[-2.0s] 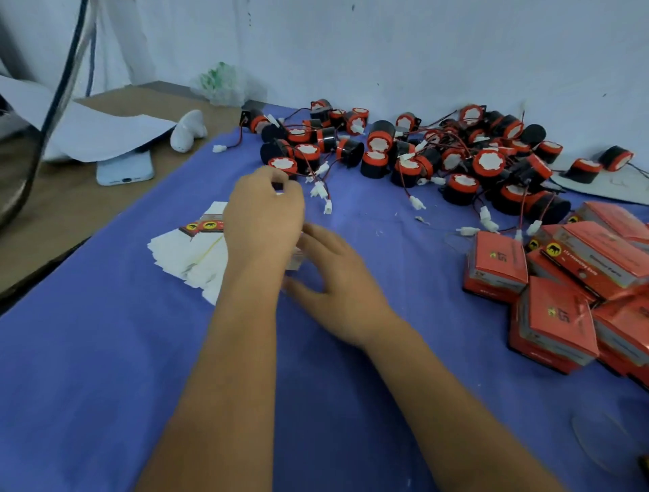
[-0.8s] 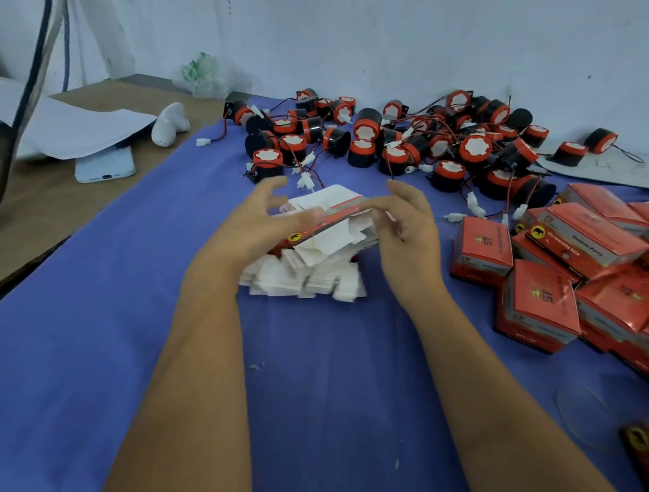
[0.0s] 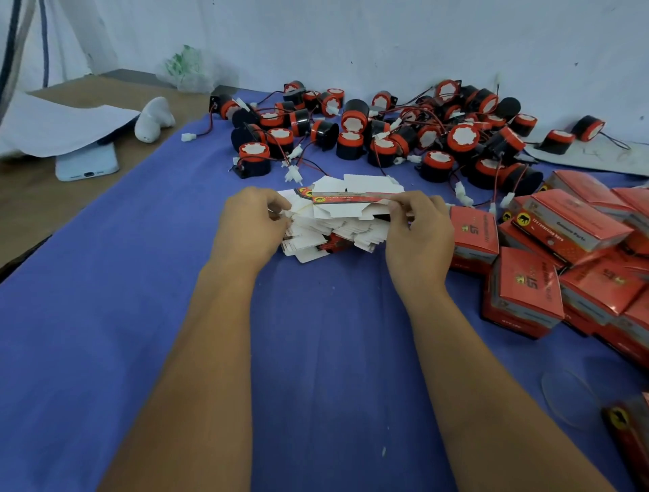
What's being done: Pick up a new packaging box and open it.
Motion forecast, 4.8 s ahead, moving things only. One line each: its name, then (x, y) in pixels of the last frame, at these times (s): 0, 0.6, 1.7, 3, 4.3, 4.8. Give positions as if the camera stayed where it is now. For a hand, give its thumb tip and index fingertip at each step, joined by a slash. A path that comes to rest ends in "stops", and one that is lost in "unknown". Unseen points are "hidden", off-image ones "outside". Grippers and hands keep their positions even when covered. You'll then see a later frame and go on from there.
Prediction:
banded stack of flat box blanks: (333, 225) (353, 224) (232, 214) stops
red packaging box: (347, 197) (432, 151) (367, 189) (371, 216) (359, 214) (366, 220)
left hand: (286, 218)/(289, 208) (319, 193)/(331, 191) (353, 202)/(345, 148) (349, 169)/(368, 154) (337, 192)/(347, 161) (352, 200)/(368, 180)
right hand: (397, 201)/(391, 201) (483, 179)/(478, 177) (403, 198)/(405, 218) (389, 217)/(380, 187) (383, 183)/(369, 167) (378, 201)/(374, 189)

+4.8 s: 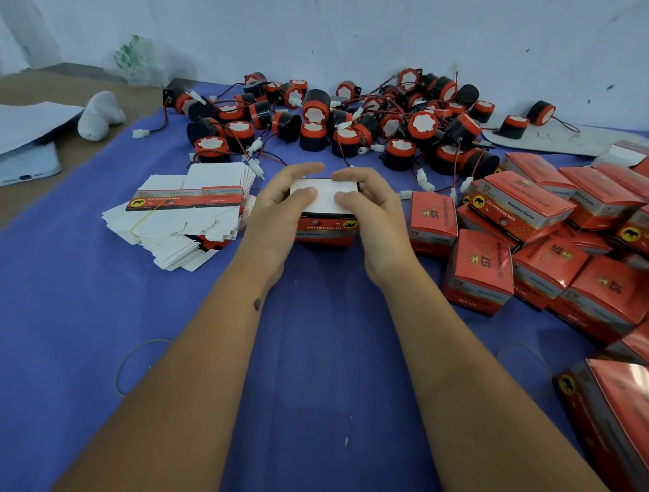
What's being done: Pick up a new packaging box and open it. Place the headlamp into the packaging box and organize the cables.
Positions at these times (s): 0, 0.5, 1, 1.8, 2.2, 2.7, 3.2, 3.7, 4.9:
red packaging box: (324, 211) (326, 205) (331, 208) (338, 196) (296, 200) (260, 178) (266, 174) (270, 174) (308, 212)
red packaging box: (433, 223) (433, 223) (433, 223) (433, 223) (433, 223) (483, 213) (472, 211) stops
red packaging box: (479, 271) (479, 271) (479, 271) (479, 271) (479, 271) (502, 259) (495, 258) stops
red and black wired headlamp: hidden hidden hidden hidden hidden hidden hidden (322, 162) (319, 182)
left hand: (310, 191)/(324, 169) (314, 202)/(318, 157) (320, 201)/(317, 166) (328, 228)/(329, 170) (286, 205)/(258, 152) (274, 194)/(241, 162) (283, 187)/(239, 161) (285, 190)/(243, 159) (317, 228)/(302, 176)
right hand: (336, 191)/(331, 178) (351, 183)/(336, 185) (347, 204)/(338, 176) (342, 214)/(368, 148) (334, 213)/(340, 163) (437, 199)/(469, 178) (335, 167)/(336, 160) (377, 185)/(368, 171) (313, 196)/(309, 197)

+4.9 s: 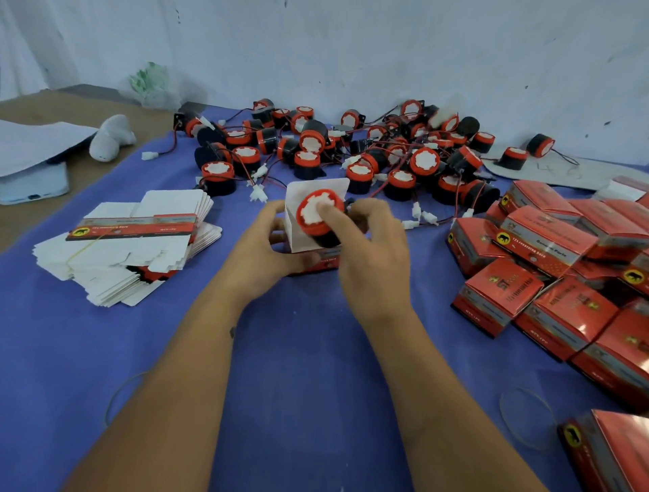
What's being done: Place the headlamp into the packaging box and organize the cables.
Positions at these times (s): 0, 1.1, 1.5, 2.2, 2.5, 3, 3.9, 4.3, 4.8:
red packaging box: (309, 241) (318, 228) (333, 255) (325, 217) (328, 248) (336, 248) (331, 253) (324, 260) (327, 257)
red and black wired headlamp: (321, 215) (312, 238) (320, 251) (323, 245) (324, 242) (327, 246) hidden hidden hidden
left hand: (318, 258)/(305, 206) (316, 258)/(312, 209) (324, 274)/(323, 221) (320, 262)/(322, 234) (336, 267)/(327, 226) (330, 264)/(327, 222) (315, 238)/(322, 219) (308, 239)/(312, 231) (313, 246)/(320, 222)
right hand: (315, 228)/(311, 229) (316, 236)/(311, 241) (388, 204)/(404, 192) (299, 233)/(308, 261) (338, 218)/(331, 203) (359, 250)/(360, 259) (344, 243)/(360, 220) (364, 250)/(342, 240) (336, 251)/(337, 235)

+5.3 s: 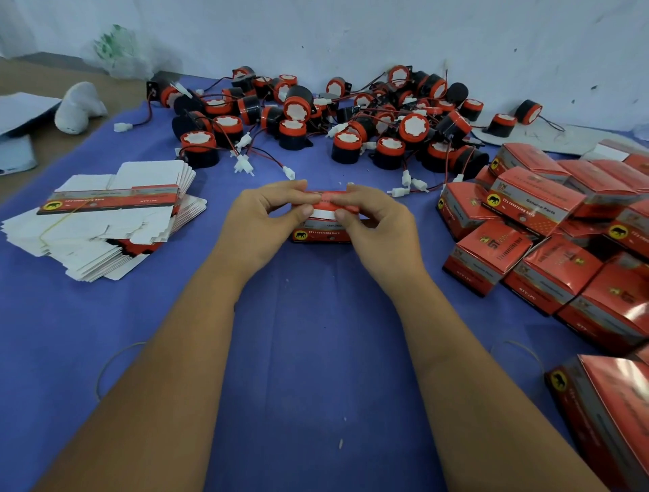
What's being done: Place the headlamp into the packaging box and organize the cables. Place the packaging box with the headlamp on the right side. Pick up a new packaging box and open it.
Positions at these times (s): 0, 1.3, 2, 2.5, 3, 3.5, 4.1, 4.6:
banded stack of flat box blanks: (107, 216) (107, 216) (136, 213) (208, 224) (274, 231) (291, 229) (307, 225) (303, 221)
red packaging box: (321, 218) (435, 240) stops
red packaging box: hidden hidden hidden hidden (299, 207) (307, 208) (327, 200) (318, 193)
left hand: (308, 207)/(317, 188) (303, 179)/(325, 167) (225, 185)/(230, 163) (296, 203)/(326, 176) (284, 208)/(283, 178) (283, 196)/(278, 194) (290, 209)/(297, 194) (273, 195)/(280, 199)
right hand: (340, 211)/(331, 195) (335, 210)/(324, 183) (322, 219)/(324, 191) (317, 206)/(313, 207) (329, 194)/(328, 191) (326, 207)/(349, 182) (342, 202)/(378, 174) (345, 196)/(353, 182)

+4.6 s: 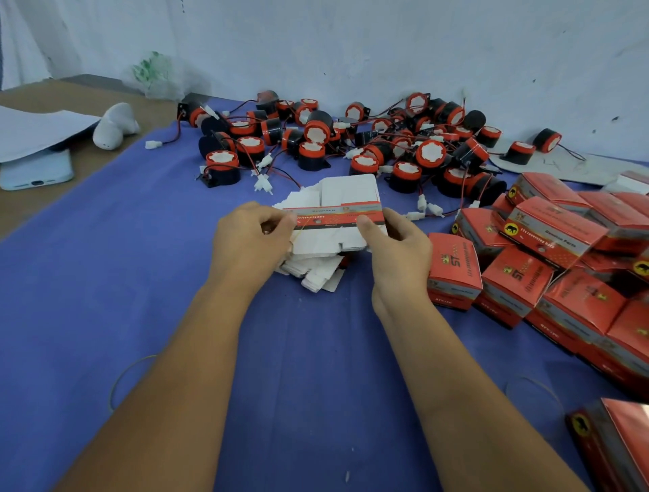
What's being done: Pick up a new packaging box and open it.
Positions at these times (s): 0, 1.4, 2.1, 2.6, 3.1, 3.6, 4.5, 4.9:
banded stack of flat box blanks: (319, 243) (308, 242) (185, 229) stops
red packaging box: (335, 215) (374, 178) (331, 191) (325, 200) (349, 206) (345, 219) stops
left hand: (291, 214)/(297, 219) (262, 207)/(272, 204) (315, 200)/(301, 148) (309, 186)/(304, 151) (352, 206)/(349, 168) (344, 216)/(326, 182) (336, 203)/(355, 172) (332, 211)/(338, 174)
right hand: (361, 219)/(370, 205) (432, 201)/(421, 216) (378, 224)/(380, 200) (361, 210)/(354, 235) (390, 187)/(386, 181) (366, 220)/(360, 186) (370, 201)/(361, 198) (395, 194)/(362, 185)

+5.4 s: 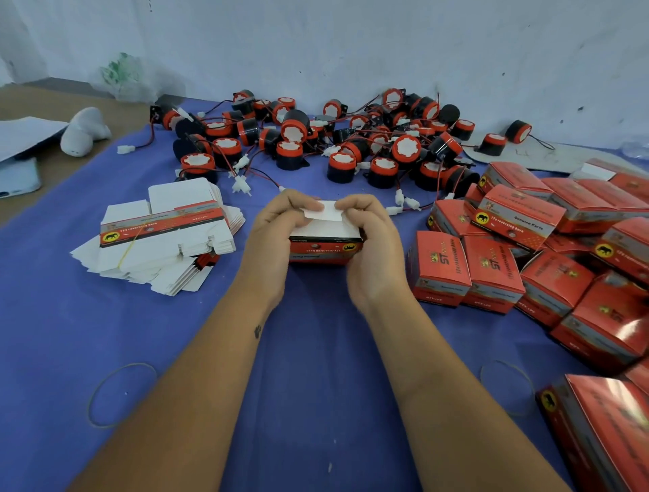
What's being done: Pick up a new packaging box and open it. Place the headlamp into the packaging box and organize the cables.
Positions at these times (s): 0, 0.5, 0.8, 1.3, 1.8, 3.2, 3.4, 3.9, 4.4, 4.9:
red packaging box: (324, 232) (319, 230) (320, 230) (322, 230) (319, 220) (314, 204) (315, 217) (320, 224) (331, 233) (331, 235)
red and black wired headlamp: (342, 166) (342, 166) (342, 166) (342, 166) (342, 166) (378, 179) (361, 201) (319, 209) (318, 233) (323, 235)
left hand: (300, 216)/(321, 211) (304, 217)/(317, 182) (308, 226)/(315, 194) (291, 205)/(313, 185) (321, 219)/(303, 184) (338, 220)/(306, 204) (341, 238)/(318, 213) (318, 240)/(316, 198) (330, 252)/(322, 206) (334, 253)/(324, 200)
right hand: (342, 213)/(339, 208) (333, 217)/(331, 198) (335, 226)/(330, 196) (366, 199)/(343, 200) (345, 227)/(339, 208) (356, 183)/(401, 168) (335, 206)/(382, 170) (310, 222)/(320, 195) (382, 188)/(390, 166) (368, 195)/(362, 185)

